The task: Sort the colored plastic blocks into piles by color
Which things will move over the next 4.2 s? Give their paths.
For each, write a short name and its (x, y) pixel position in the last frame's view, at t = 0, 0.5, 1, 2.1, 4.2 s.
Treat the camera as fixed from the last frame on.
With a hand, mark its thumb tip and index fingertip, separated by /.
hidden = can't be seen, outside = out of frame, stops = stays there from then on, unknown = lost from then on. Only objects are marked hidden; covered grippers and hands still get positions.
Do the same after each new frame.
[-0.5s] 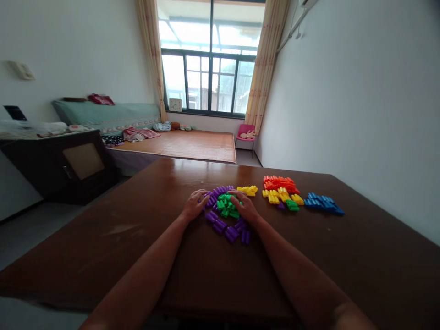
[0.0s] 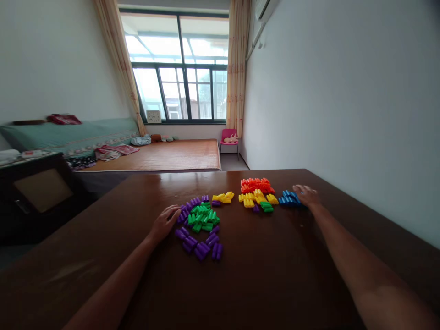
bunch of purple blocks: (195, 231) (195, 231) (198, 239) (194, 247) (193, 257)
bunch of green blocks: (203, 217) (203, 217) (202, 220) (200, 227) (196, 237)
bunch of blue blocks: (290, 199) (275, 203) (234, 212) (217, 228) (217, 236)
bunch of yellow blocks: (256, 198) (250, 197) (218, 201) (200, 200) (196, 199)
left hand: (180, 212)/(182, 209) (182, 214)/(184, 208) (188, 223)/(189, 210) (183, 217)/(185, 210) (183, 216)/(183, 205)
right hand: (293, 189)/(292, 186) (269, 197)/(273, 195) (227, 205)/(235, 202) (207, 200)/(205, 196) (259, 177)/(259, 177)

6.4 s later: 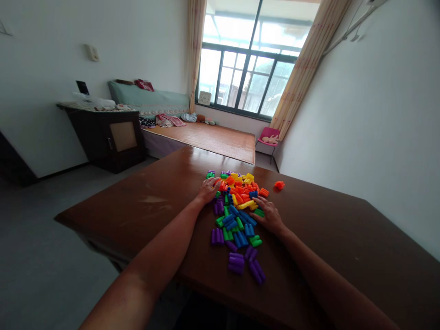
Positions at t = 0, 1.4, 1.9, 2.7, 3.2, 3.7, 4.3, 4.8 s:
bunch of purple blocks: (230, 246) (209, 207) (209, 205) (219, 214) (242, 226) stops
bunch of green blocks: (228, 225) (220, 203) (221, 198) (231, 219) (248, 232) (247, 239) stops
bunch of blue blocks: (242, 229) (252, 207) (252, 205) (257, 217) (268, 235) (277, 237) stops
bunch of orange blocks: (241, 192) (234, 184) (237, 183) (252, 190) (267, 198) (265, 208) stops
bunch of yellow blocks: (239, 180) (239, 180) (247, 178) (253, 175) (253, 175) (253, 175) (257, 174) (267, 173)
left hand: (219, 183)/(221, 180) (210, 178)/(213, 178) (208, 177)/(209, 178) (243, 177)/(241, 182) (273, 188)/(268, 194) (231, 161)/(229, 164) (248, 176)/(245, 175) (260, 180)/(257, 183)
right hand: (252, 214)/(253, 199) (275, 182)/(274, 181) (258, 185)/(255, 178) (288, 193)/(280, 192) (286, 194)/(277, 196) (294, 192)/(285, 194) (289, 194)/(282, 191) (290, 194)/(282, 194)

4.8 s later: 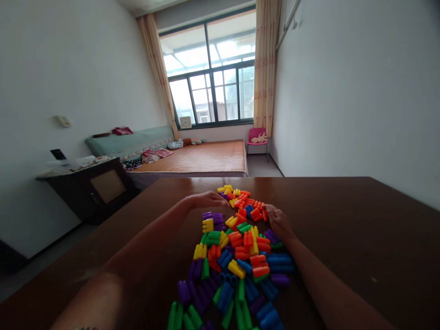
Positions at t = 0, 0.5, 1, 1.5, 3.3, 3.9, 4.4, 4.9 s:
bunch of purple blocks: (198, 288) (198, 285) (192, 315) outside (185, 265) stops
bunch of green blocks: (223, 293) (223, 293) (215, 317) (219, 328) (202, 279) stops
bunch of blue blocks: (256, 284) (256, 284) (266, 310) outside (259, 284) (244, 276) stops
bunch of orange blocks: (244, 240) (245, 240) (246, 246) (249, 252) (245, 229) stops
bunch of yellow blocks: (229, 192) (233, 203) (237, 216) (228, 225) (228, 225) hidden hidden hidden
yellow plastic block: hidden hidden hidden hidden hidden (228, 203) (270, 190) (284, 202)
yellow plastic block: hidden hidden hidden hidden hidden hidden (277, 196) (280, 209)
left hand: (224, 203)/(228, 205) (248, 192)/(246, 195) (244, 209)/(247, 215) outside outside (187, 212)/(189, 211) stops
right hand: (269, 206)/(263, 207) (264, 209)/(263, 202) (254, 209)/(248, 206) (248, 215)/(242, 211) unknown

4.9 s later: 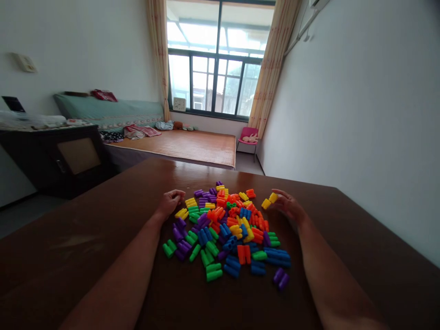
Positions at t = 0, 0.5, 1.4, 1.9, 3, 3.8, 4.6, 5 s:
yellow plastic block: (266, 204) (263, 207) (263, 207) (264, 206) (282, 200) hidden (278, 195) (278, 195)
yellow plastic block: (243, 196) (243, 196) (243, 196) (243, 196) (243, 196) (243, 196) (279, 201) (277, 202)

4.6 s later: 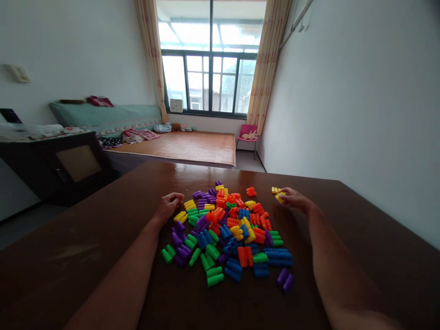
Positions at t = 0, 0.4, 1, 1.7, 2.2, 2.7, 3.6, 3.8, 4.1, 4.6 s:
yellow plastic block: (280, 197) (279, 199) (289, 193) (285, 191) stops
yellow plastic block: (250, 204) (250, 204) (250, 204) (250, 203) (283, 188) (299, 198) (289, 191) stops
yellow plastic block: hidden hidden (220, 188) (220, 188) (220, 188) (220, 188) (220, 188) (220, 188) (220, 188) (228, 191)
right hand: (278, 194)/(277, 191) (281, 201)/(281, 196) (293, 197)/(292, 193) (253, 204)/(251, 198) (282, 193)/(282, 186) (296, 198)/(300, 195) (284, 185)/(286, 180) (253, 190)/(251, 186) (224, 187)/(219, 185) (230, 194)/(228, 188)

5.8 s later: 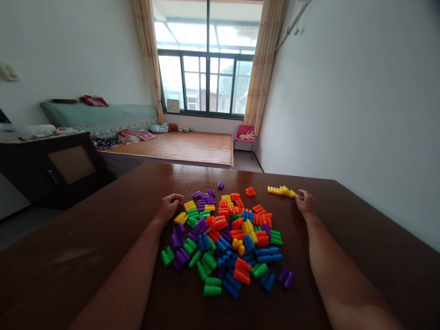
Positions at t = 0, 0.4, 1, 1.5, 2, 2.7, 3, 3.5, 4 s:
yellow plastic block: (239, 247) (239, 247) (236, 239) (273, 192) (280, 204) (299, 191) stops
right hand: (297, 194)/(297, 191) (245, 220)/(240, 214) (236, 234)/(234, 229) (271, 197)/(270, 192) (281, 209)/(278, 200) (298, 193)/(302, 190) (296, 194)/(294, 189) (272, 189)/(270, 189) (252, 223)/(245, 218)

